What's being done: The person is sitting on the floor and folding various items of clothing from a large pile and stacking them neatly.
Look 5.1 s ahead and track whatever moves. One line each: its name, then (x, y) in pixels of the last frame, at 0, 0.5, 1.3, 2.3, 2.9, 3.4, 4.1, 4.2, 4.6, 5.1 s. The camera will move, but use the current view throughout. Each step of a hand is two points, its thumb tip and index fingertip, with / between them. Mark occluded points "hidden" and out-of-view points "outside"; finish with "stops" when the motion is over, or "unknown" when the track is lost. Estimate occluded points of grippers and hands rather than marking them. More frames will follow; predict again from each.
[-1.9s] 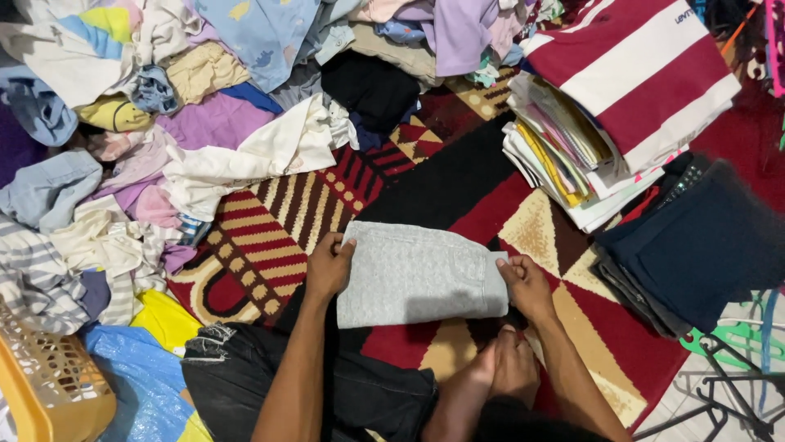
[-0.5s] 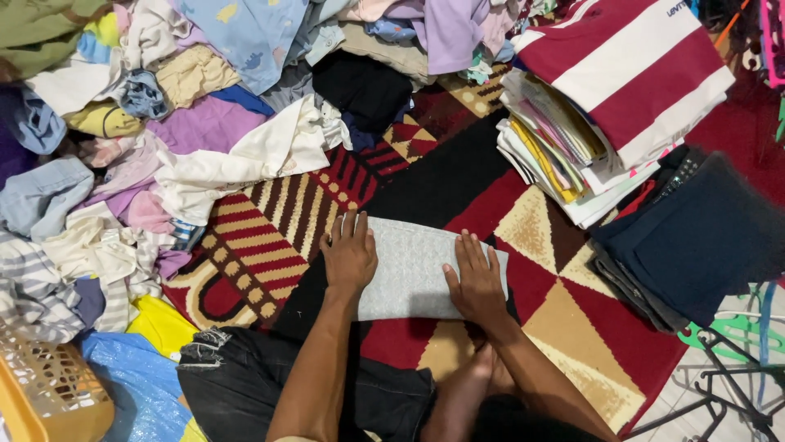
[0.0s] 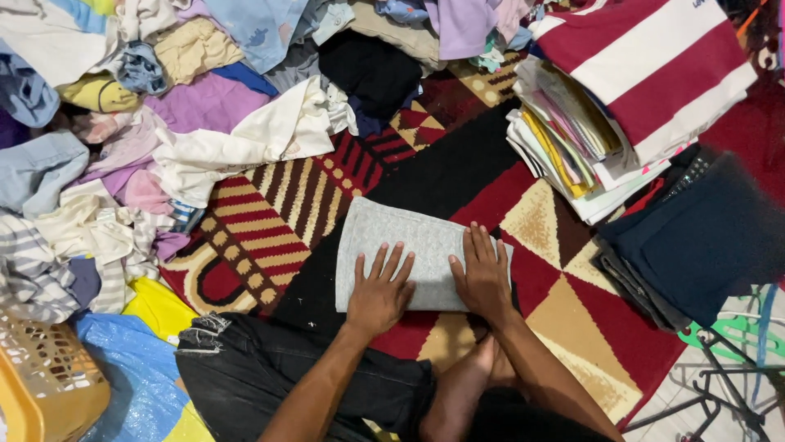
light gray folded garment: (421, 258) (421, 258) (422, 259) (423, 259) (633, 282) outside outside (729, 225) stops
left hand: (411, 281)/(412, 253) (365, 253)/(359, 226) (361, 251)/(358, 226) (360, 248)/(356, 226) (337, 244)/(336, 230) (335, 242)/(335, 230) (336, 242)/(336, 230) (340, 241)/(340, 229) (336, 244)/(336, 230) (345, 248)/(343, 233)
right hand: (451, 256)/(465, 229) (458, 252)/(473, 228) (489, 268)/(506, 271) (485, 268)/(481, 264) (677, 308)/(672, 269) outside (654, 283)/(687, 259) (625, 278)/(676, 259) (580, 270)/(633, 252) (427, 329)/(427, 292)

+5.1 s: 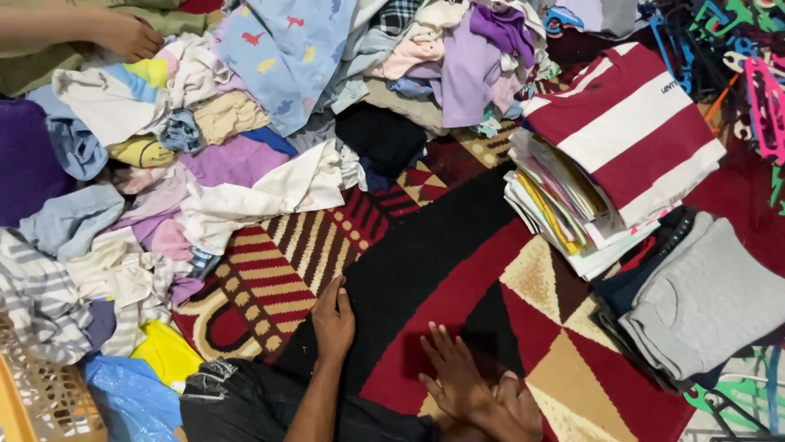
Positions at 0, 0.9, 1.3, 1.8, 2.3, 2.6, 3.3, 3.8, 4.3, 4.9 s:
beige skirt with patch: (402, 106) (402, 106) (400, 109) (354, 221) (373, 273) (396, 291) (408, 310) (399, 305) (397, 274) (394, 277)
left hand: (341, 292)/(340, 278) (408, 106)/(409, 103) (369, 132)/(378, 125) (342, 296)/(355, 303) (384, 334)/(383, 346) (373, 330)/(370, 345) (286, 309)/(326, 299) (270, 290)/(272, 278) (296, 313)/(274, 304) (284, 304)/(257, 304)
right hand: (421, 376)/(422, 337) (409, 371)/(436, 333) (413, 364)/(438, 326) (414, 361)/(435, 321) (448, 334)/(446, 303) (474, 315)/(484, 302) (451, 395)/(439, 380) (509, 289)/(518, 282) (498, 286)/(506, 299) (482, 315)/(487, 332)

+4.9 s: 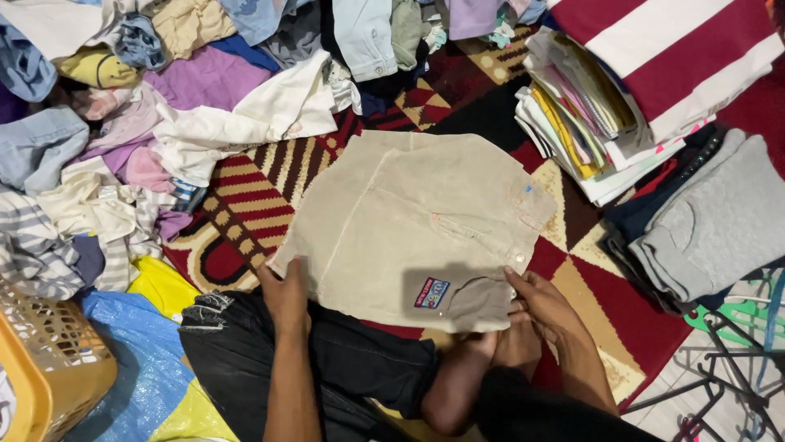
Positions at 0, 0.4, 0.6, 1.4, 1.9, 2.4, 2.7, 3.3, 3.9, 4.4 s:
beige skirt with patch: (415, 228) (415, 233) (430, 236) (412, 234) (417, 245) (423, 255) (419, 232) (404, 236) stops
left hand: (299, 255)/(272, 254) (337, 218)/(306, 208) (332, 229)/(326, 230) (322, 266)/(302, 254) (326, 284)/(312, 275) (351, 177)/(340, 169) (327, 151)/(316, 129) (387, 233)/(383, 211) (382, 239)/(376, 217) (378, 240)/(373, 218)
right hand: (508, 269)/(511, 286) (502, 259)/(529, 259) (505, 248)/(530, 250) (502, 252)/(519, 246) (511, 281)/(527, 273) (505, 190)/(513, 178) (512, 169)/(519, 162) (428, 268)/(440, 233) (435, 272)/(454, 239) (443, 274)/(456, 241)

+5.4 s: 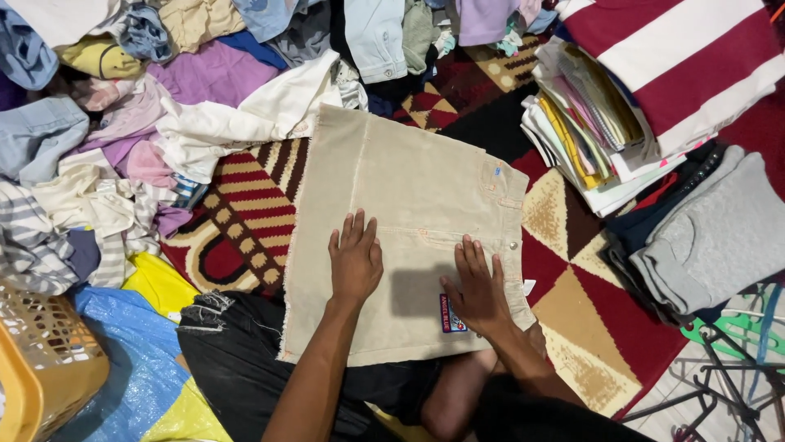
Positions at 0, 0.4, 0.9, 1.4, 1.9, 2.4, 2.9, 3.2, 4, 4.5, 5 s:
beige skirt with patch: (405, 237) (398, 239) (401, 239) (404, 236) (418, 184) (413, 229) (420, 235) (421, 223) (413, 228) stops
left hand: (375, 241)/(374, 221) (336, 276)/(343, 262) (308, 294)/(304, 280) (306, 297)/(310, 273) (299, 215)/(303, 224) (313, 249)/(308, 260) (316, 205)/(311, 206) (311, 190)/(305, 184) (405, 252)/(399, 227) (404, 250)/(399, 225) (454, 227)/(452, 202)
right hand: (444, 279)/(458, 245) (516, 302)/(489, 285) (538, 331)/(511, 306) (527, 313)/(508, 293) (543, 209)/(538, 216) (516, 246)/(523, 247) (532, 235)/(532, 239) (529, 229)/(541, 227) (447, 258)/(460, 228) (471, 235)/(485, 209) (473, 234)/(488, 208)

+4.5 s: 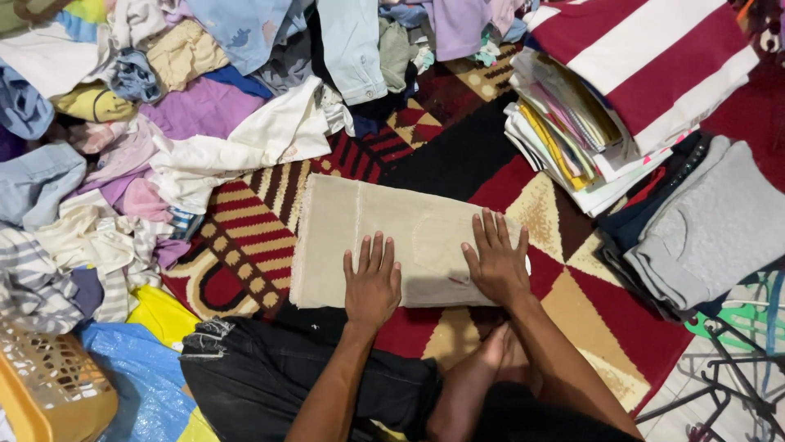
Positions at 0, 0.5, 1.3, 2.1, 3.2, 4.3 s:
left hand: (398, 261)/(392, 236) (446, 236)/(442, 211) (323, 190)/(308, 174) (338, 244)/(325, 224) (337, 242)/(326, 222) (392, 259)/(392, 238)
right hand: (464, 242)/(476, 216) (466, 240)/(479, 214) (464, 238)/(478, 212) (461, 241)/(476, 216) (407, 302)/(403, 269) (514, 269)/(510, 254)

